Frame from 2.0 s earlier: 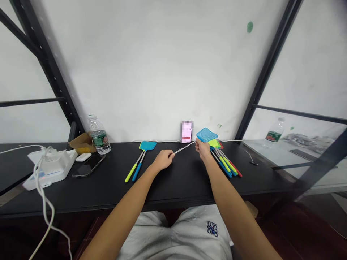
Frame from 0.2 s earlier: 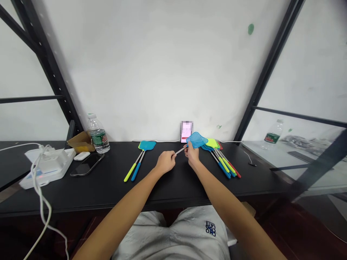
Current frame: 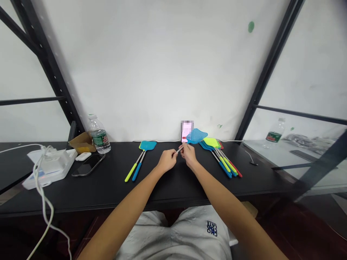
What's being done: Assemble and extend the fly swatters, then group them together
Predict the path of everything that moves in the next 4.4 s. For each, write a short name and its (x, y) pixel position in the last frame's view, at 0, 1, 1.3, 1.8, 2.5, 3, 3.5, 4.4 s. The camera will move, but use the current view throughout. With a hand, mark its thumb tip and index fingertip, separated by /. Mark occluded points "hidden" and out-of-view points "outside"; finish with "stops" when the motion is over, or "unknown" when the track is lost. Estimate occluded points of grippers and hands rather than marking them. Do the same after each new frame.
blue fly swatter: (186, 143) (186, 135) (194, 133) (220, 143) (222, 152) stops
blue fly swatter head: (149, 145) (149, 145) (149, 145) (149, 145) (149, 145) (148, 145) (154, 145) (170, 145)
telescopic swatter handle with blue grip: (139, 166) (139, 166) (139, 166) (139, 166) (139, 166) (138, 166) (141, 167) (155, 164)
left hand: (176, 153)/(177, 157) (178, 156)/(178, 160) (181, 156)/(179, 159) (179, 157)/(178, 160) (179, 158)/(177, 161) (160, 152)/(157, 150) (155, 154)/(151, 151) (164, 153)/(163, 153)
right hand: (183, 142)/(180, 148) (178, 145)/(179, 151) (187, 140)/(186, 147) (218, 147)/(225, 152) (221, 149)/(225, 153) (179, 151)/(180, 152) (175, 151)/(175, 155) (176, 149)/(175, 154)

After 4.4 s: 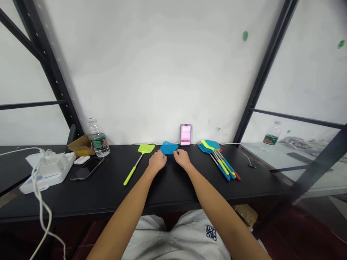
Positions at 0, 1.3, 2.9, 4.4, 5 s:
blue fly swatter head: (169, 148) (177, 146) (181, 154) stops
telescopic swatter handle with blue grip: (155, 167) (161, 163) (161, 164) (168, 157) (175, 155)
left hand: (163, 156)/(162, 156) (172, 154)/(169, 161) stops
right hand: (175, 152)/(174, 156) (178, 146)/(178, 150) (184, 152)/(189, 151) (183, 144)/(182, 150) (194, 140)/(189, 144)

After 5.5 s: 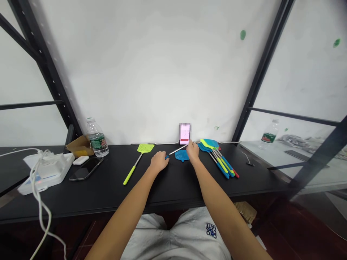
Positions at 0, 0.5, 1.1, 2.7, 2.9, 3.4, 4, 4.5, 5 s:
telescopic swatter handle with blue grip: (171, 153) (171, 155) (169, 161) (169, 153) (170, 153) (175, 158) (172, 154) (170, 155) (170, 155)
left hand: (168, 158)/(166, 158) (166, 158)/(164, 158) (166, 158)/(164, 158) (165, 155)/(165, 156) (165, 155)/(165, 156) (172, 159)/(174, 160) stops
right hand: (190, 140)/(186, 145) (187, 142)/(184, 148) (180, 147)/(181, 154) unknown

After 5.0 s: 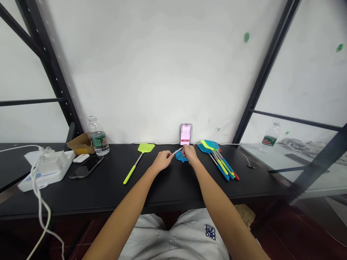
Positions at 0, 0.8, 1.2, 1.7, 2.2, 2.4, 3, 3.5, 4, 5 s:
blue fly swatter head: (181, 156) (180, 154) (183, 147) (190, 136) (189, 136) (189, 137) (187, 137) (187, 140) (193, 140) (205, 142)
right hand: (184, 146)/(184, 150) (177, 159)/(187, 153) (182, 149)/(185, 150) (186, 140)/(187, 144) (186, 140)/(187, 143) (186, 141)/(188, 144) (183, 142)/(184, 146) (182, 143)/(183, 148) unknown

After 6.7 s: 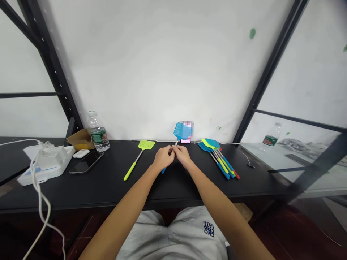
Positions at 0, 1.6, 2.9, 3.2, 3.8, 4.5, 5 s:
blue fly swatter head: (183, 131) hidden (210, 143) stops
telescopic swatter handle with blue grip: (171, 155) hidden (221, 162) stops
lime green fly swatter head: (146, 144) (146, 144) (166, 149) (170, 149) (171, 150) (174, 147) (179, 147)
telescopic swatter handle with lime green grip: (133, 165) (133, 165) (140, 166) (146, 166) (152, 165) stops
left hand: (174, 150)/(173, 153) (170, 152)/(170, 153) (157, 154)/(156, 152) (163, 155)/(161, 155) (164, 155)/(164, 155) (167, 154)/(166, 157) (171, 153)/(169, 159)

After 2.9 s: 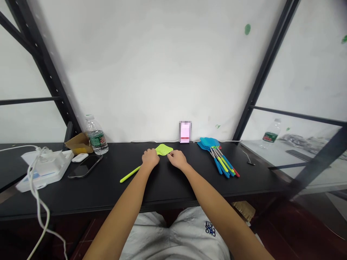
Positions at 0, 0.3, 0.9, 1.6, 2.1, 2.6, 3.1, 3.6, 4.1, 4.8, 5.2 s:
lime green fly swatter head: (164, 149) (168, 150) (169, 150) (172, 147) (176, 147) (180, 150) stops
telescopic swatter handle with lime green grip: (138, 168) (144, 168) (150, 167) (153, 165) (152, 168) (152, 167) (151, 168) stops
left hand: (155, 155)/(154, 154) (161, 156)/(159, 156) (163, 156)/(162, 156) (165, 154)/(165, 158) (169, 154)/(168, 160) (173, 156)/(170, 162) (173, 156)/(169, 162) (171, 157)/(171, 160) (172, 156)/(170, 161) (174, 155)/(168, 162) (173, 153)/(168, 159)
right hand: (169, 155)/(170, 160) (169, 155)/(170, 159) (172, 153)/(172, 158) (179, 147)/(178, 152) (184, 146)/(185, 147) (187, 145)/(186, 146) (187, 145)/(186, 148) (185, 147)/(184, 149) (185, 146)/(185, 150) (187, 145)/(186, 148) (187, 149)/(188, 149)

